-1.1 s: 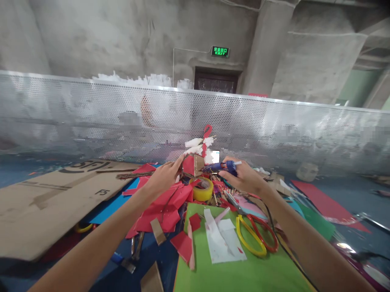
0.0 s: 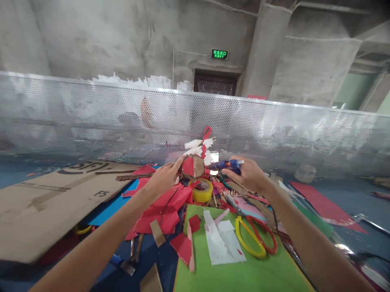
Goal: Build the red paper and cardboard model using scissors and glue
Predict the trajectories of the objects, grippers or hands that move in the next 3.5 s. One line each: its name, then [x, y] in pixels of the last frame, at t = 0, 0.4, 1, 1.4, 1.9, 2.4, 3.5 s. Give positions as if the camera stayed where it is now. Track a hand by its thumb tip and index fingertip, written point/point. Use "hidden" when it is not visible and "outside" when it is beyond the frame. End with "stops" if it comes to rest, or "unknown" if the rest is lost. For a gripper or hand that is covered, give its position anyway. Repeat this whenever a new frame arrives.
right hand: [223, 169]/[234, 171] [219, 175]/[226, 173] [222, 172]/[230, 171] [223, 167]/[234, 169] [224, 167]/[233, 168] [220, 169]/[231, 171] [220, 169]/[228, 169]

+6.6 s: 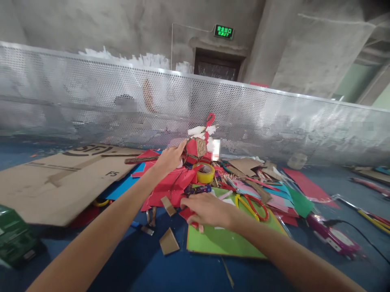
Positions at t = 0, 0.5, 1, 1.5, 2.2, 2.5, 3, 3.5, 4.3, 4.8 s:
small red paper piece: [186, 213] [186, 215] [207, 185] [216, 149] [207, 152] [206, 152] [205, 151] stops
left hand: [182, 154]/[185, 139] [182, 155]/[185, 139] [182, 155]/[187, 139] [184, 156]/[195, 140] [182, 156]/[197, 142] [181, 157]/[197, 142] [184, 157]/[196, 141] stops
right hand: [188, 222]/[186, 212] [192, 220]/[184, 212] [213, 184]/[208, 187] [217, 151]/[219, 143] [206, 149]/[213, 145] [205, 150]/[213, 146] [211, 162]/[206, 153] [210, 164]/[204, 152] [208, 168]/[200, 155] [206, 171]/[199, 155]

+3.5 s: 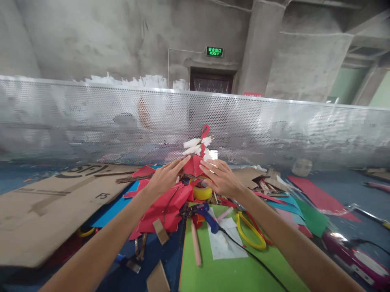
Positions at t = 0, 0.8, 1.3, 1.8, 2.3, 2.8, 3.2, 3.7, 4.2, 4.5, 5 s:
right hand: [205, 180]/[198, 167] [204, 184]/[194, 171] [201, 188]/[193, 170] [208, 187]/[198, 172] [208, 183]/[198, 169] [204, 184]/[194, 170] [210, 185]/[199, 173] [202, 182]/[193, 169] [204, 183]/[196, 170] [208, 183]/[200, 172] [213, 170]/[209, 177]

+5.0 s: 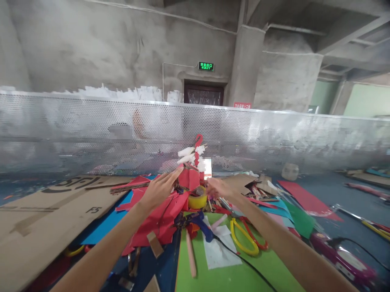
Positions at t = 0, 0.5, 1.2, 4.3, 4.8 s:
red paper and cardboard model: [189, 179] [196, 176] [197, 175] [165, 195] [166, 195]
left hand: [172, 182]/[181, 168] [181, 191]/[196, 189] [172, 185]/[187, 173] [146, 198]/[155, 201] unknown
right hand: [206, 179]/[204, 186] [206, 169]/[202, 178] [198, 181]/[202, 167] [234, 181]/[234, 175] [234, 185]/[236, 175]

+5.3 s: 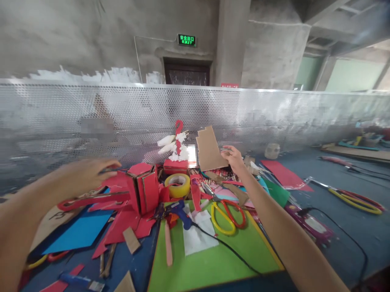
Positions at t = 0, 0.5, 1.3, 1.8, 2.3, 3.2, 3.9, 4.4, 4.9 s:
red paper and cardboard model: [143, 191] [143, 191] [146, 189] [125, 171] [131, 173] [127, 173] [134, 178] [140, 182] [139, 183]
notched brown cardboard sheet: [210, 149] [197, 150] [197, 178] [204, 176] [208, 191] [199, 210] [199, 210] [205, 193] [207, 192]
left hand: [114, 172]/[115, 169] [128, 193]/[127, 197] [124, 200]/[129, 194] [101, 187]/[106, 181] [108, 188]/[115, 182] [103, 188]/[109, 181] [109, 192]/[116, 185] [116, 197]/[123, 189] [117, 196]/[124, 188]
right hand: [221, 153]/[223, 149] [208, 153]/[210, 147] [203, 181]/[209, 171] [206, 179]/[212, 169] [212, 189]/[210, 182] [152, 206]/[146, 203] [173, 191]/[161, 191] [209, 195]/[205, 186] [213, 198]/[209, 185]

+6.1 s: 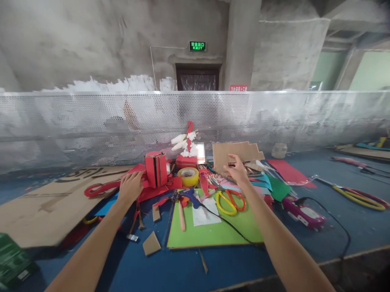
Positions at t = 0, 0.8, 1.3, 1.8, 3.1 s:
notched brown cardboard sheet: [234, 157] [234, 156] [236, 155] [235, 154] [221, 156]
left hand: [141, 180]/[144, 173] [179, 167]/[179, 165] unknown
right hand: [225, 167]/[228, 156] [223, 166]/[226, 156] [222, 165]/[226, 155] [222, 165]/[225, 156] [215, 170]/[216, 159]

